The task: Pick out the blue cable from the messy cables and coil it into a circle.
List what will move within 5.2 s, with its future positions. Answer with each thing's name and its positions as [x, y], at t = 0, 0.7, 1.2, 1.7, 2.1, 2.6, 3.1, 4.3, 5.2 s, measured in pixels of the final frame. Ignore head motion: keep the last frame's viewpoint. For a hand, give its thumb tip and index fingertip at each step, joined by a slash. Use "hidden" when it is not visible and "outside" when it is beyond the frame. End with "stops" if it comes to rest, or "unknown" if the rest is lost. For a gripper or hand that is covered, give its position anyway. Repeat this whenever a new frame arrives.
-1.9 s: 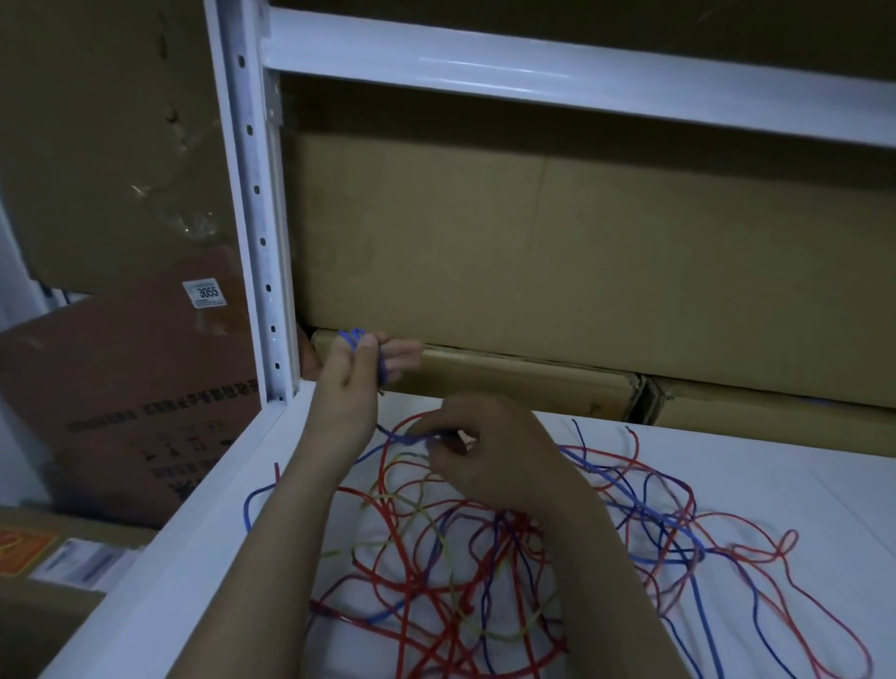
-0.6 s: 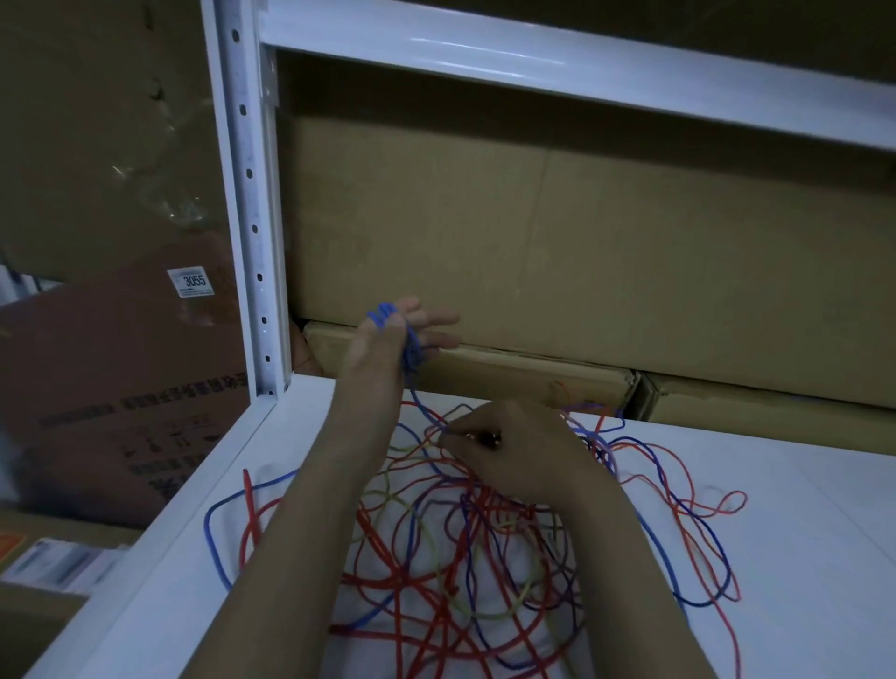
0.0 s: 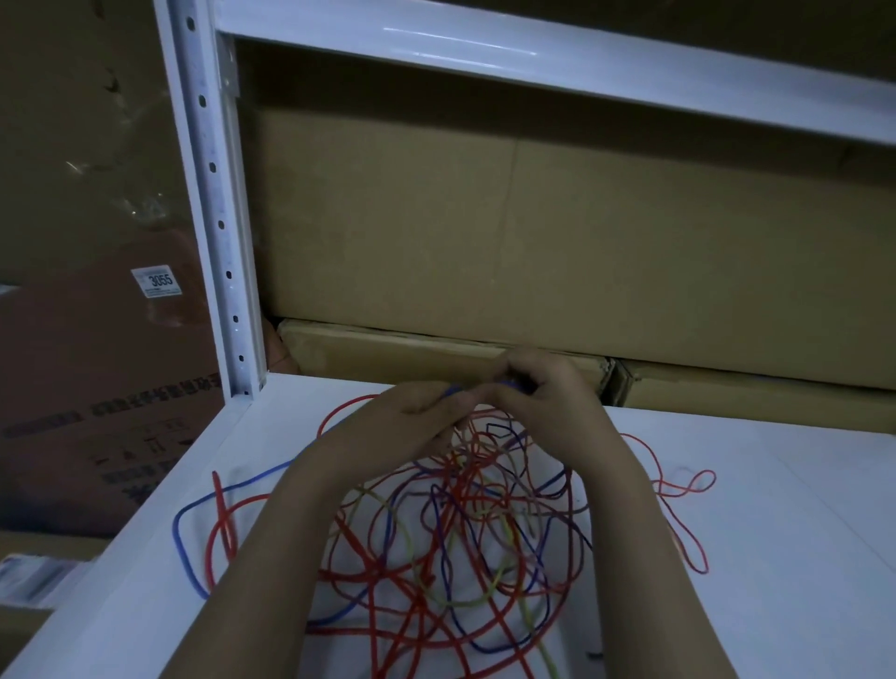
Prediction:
blue cable: [473, 388] [372, 325] [397, 346] [407, 359] [456, 411] [458, 400] [390, 357] [395, 324] [430, 349]
left hand: [479, 386]/[459, 429] [340, 299]/[373, 323] [376, 306]/[396, 340] [419, 351]/[441, 396] [462, 368]/[486, 421] [468, 360]/[486, 405] [364, 315]/[394, 312] [407, 308]/[423, 348] [438, 335]/[459, 381]
right hand: [475, 385]/[487, 394] [520, 365]/[518, 396] [532, 351]/[522, 364] [446, 423]/[432, 446] [478, 375]/[486, 379] [489, 359]/[478, 391] [456, 420]/[436, 420] [507, 413]/[514, 421] [584, 283]/[562, 320]

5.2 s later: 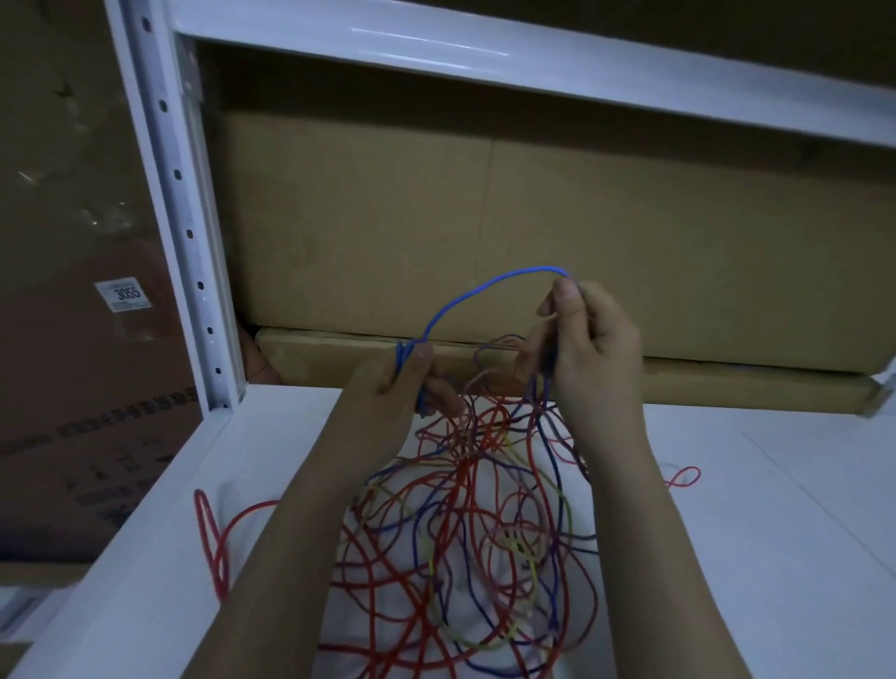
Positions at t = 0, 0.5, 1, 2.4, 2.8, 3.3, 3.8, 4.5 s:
blue cable: [413, 357] [388, 361] [378, 354] [356, 368] [372, 370] [383, 358] [439, 394] [347, 371]
tangle of red, yellow and dark blue cables: [455, 529] [455, 529] [455, 529] [455, 529] [455, 529] [455, 529] [454, 540] [418, 499]
left hand: [421, 343]/[444, 387] [363, 314]/[397, 335] [400, 351]/[406, 383] [323, 320]/[346, 325] [358, 321]/[383, 354] [398, 342]/[407, 387] [493, 400]/[494, 404] [374, 361]/[341, 393]
right hand: [564, 286]/[543, 323] [464, 406]/[434, 379] [428, 434]/[411, 435] [475, 388]/[473, 420] [493, 357]/[489, 389] [528, 357]/[537, 392] [482, 358]/[467, 359] [575, 332]/[549, 332]

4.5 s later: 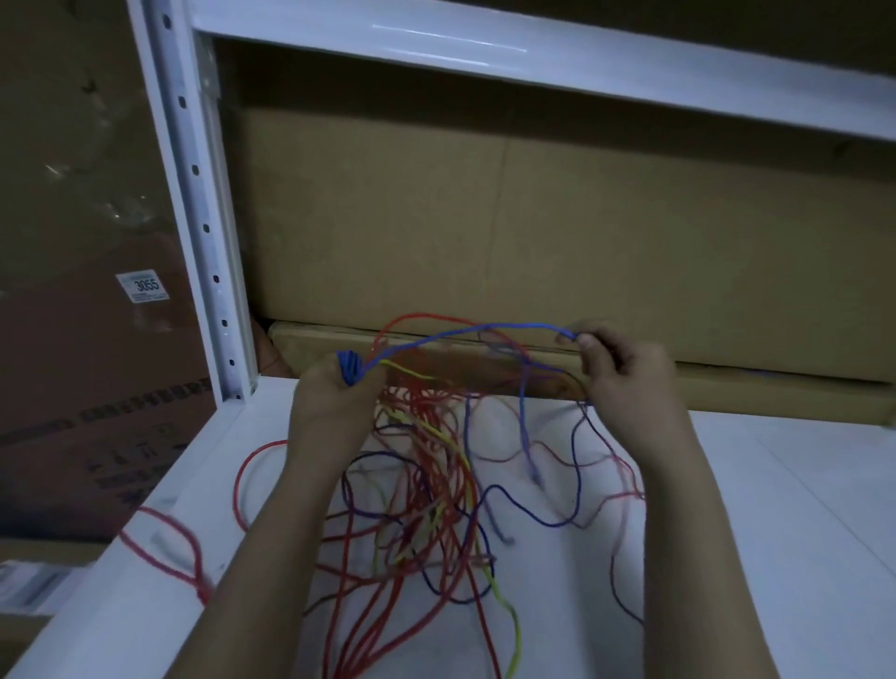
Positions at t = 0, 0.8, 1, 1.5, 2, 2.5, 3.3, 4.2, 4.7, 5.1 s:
blue cable: [354, 367] [414, 346] [398, 366] [349, 354] [417, 358] [469, 388] [333, 311] [319, 310] [433, 379] [384, 351]
tangle of red, yellow and dark blue cables: [420, 497] [427, 526] stops
left hand: [382, 358]/[348, 388] [428, 327]/[423, 382] [371, 303]/[405, 352] [361, 322]/[384, 326] [432, 356]/[410, 397] [471, 345]/[503, 397] [337, 288]/[368, 289] [364, 311]/[376, 334] [447, 356]/[434, 419] [362, 299]/[392, 356]
right hand: [585, 334]/[559, 333] [572, 312]/[557, 309] [503, 359]/[490, 362] [426, 424]/[406, 423] [464, 363]/[448, 358] [494, 325]/[479, 319] [410, 422]/[391, 424] [431, 401]/[405, 403] [485, 349]/[464, 336] [472, 344]/[451, 354]

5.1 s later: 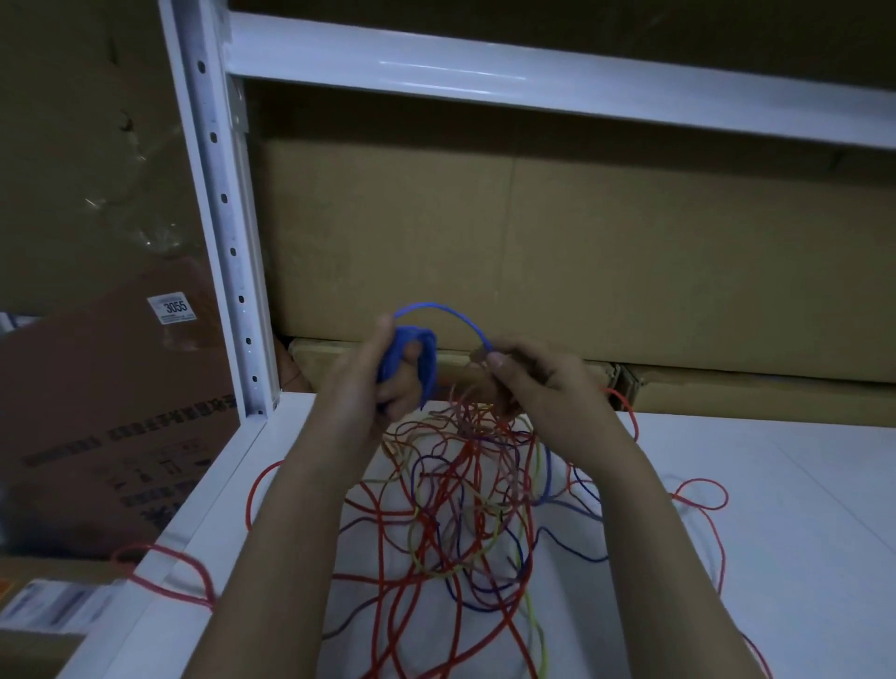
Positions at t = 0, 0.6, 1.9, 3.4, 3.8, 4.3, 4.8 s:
blue cable: [407, 361] [384, 363] [347, 334] [383, 349] [400, 346] [382, 356] [445, 399]
left hand: [386, 313]/[416, 366] [358, 311]/[398, 350] [363, 325]/[381, 327] [350, 292]/[400, 323] [435, 343]/[421, 379] [417, 368]/[413, 388] [437, 335]/[451, 418]
right hand: [490, 353]/[470, 363] [479, 361]/[464, 348] [443, 407]/[434, 414] [483, 369]/[462, 348] [439, 441]/[407, 421] [435, 405]/[430, 404] [455, 363]/[448, 351]

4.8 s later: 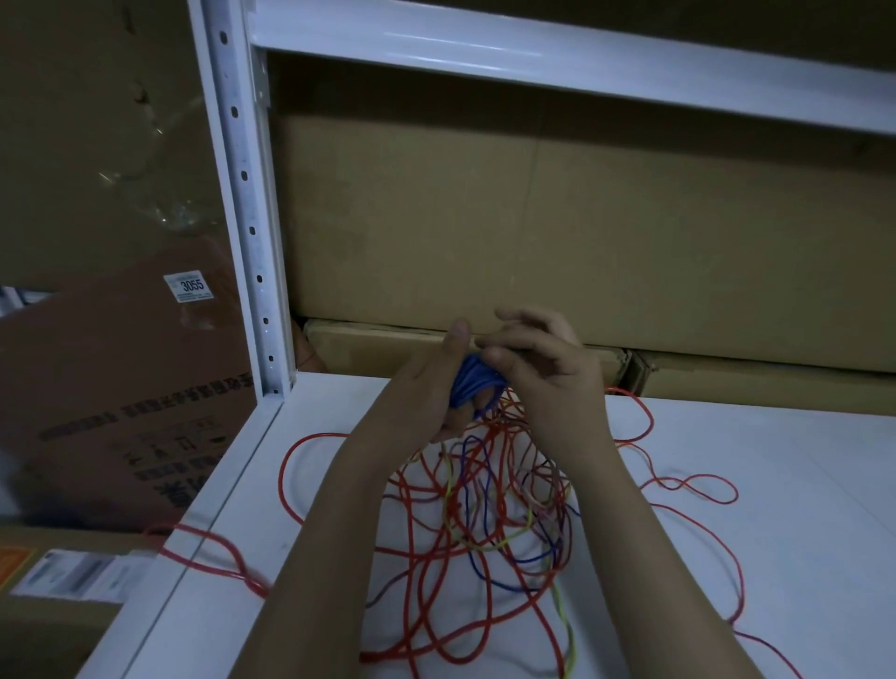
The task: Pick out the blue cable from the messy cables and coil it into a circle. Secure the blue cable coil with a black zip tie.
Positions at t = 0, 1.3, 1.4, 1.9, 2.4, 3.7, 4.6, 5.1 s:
blue cable: [476, 382] [712, 452] [774, 467] outside outside outside outside outside
left hand: [470, 319]/[481, 400] [723, 384]/[670, 388] [812, 401]/[735, 398] outside outside outside outside outside
right hand: [485, 347]/[480, 335] [734, 379]/[693, 394] [802, 387]/[748, 406] outside outside outside outside outside

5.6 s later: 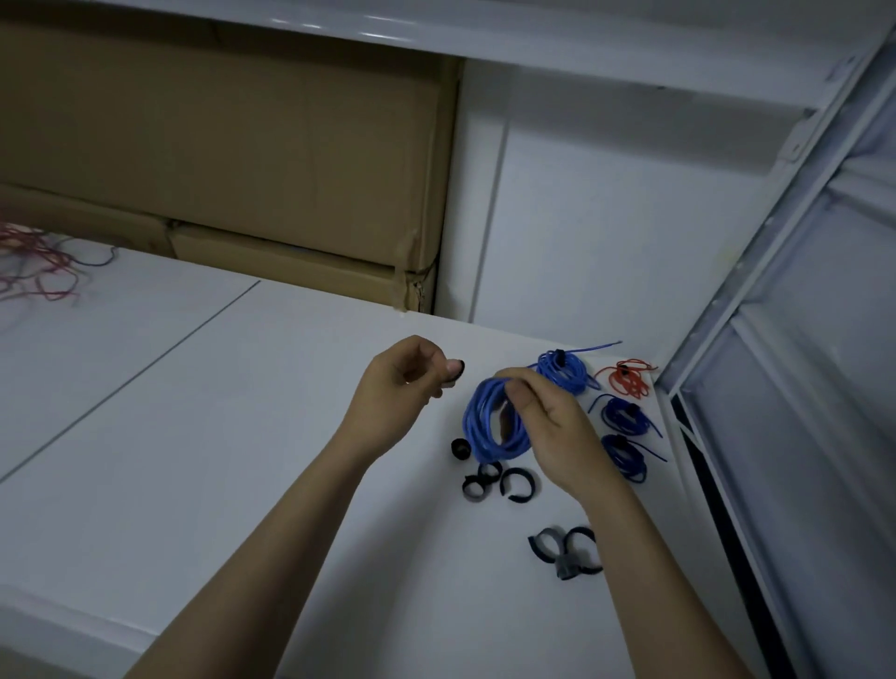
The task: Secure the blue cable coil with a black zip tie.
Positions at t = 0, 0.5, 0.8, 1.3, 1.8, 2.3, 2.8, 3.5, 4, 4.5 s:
blue cable: [496, 419] [471, 431] [461, 440] [461, 452] [479, 444] [474, 452] [482, 440] [503, 414] [493, 411] [487, 412]
black strap tie: [456, 371] [464, 378] [466, 391] [446, 402] [453, 401] [450, 385] [462, 371] [461, 350] [476, 350] [477, 351]
left hand: [458, 360]/[445, 372] [460, 369]/[453, 383] [460, 388]/[451, 397] [437, 378]/[448, 384] [437, 388]/[459, 409] [435, 361]/[466, 355] [449, 352]/[457, 352] [470, 378]/[472, 338] [471, 388]/[493, 353] [477, 387]/[495, 355]
right hand: [505, 379]/[483, 385] [486, 392]/[471, 375] [474, 399]/[457, 385] [461, 408]/[449, 407] [476, 401]/[460, 406] [464, 406]/[448, 412] [479, 398]/[454, 393] [505, 367]/[479, 365] [499, 372]/[475, 365] [510, 371]/[492, 348]

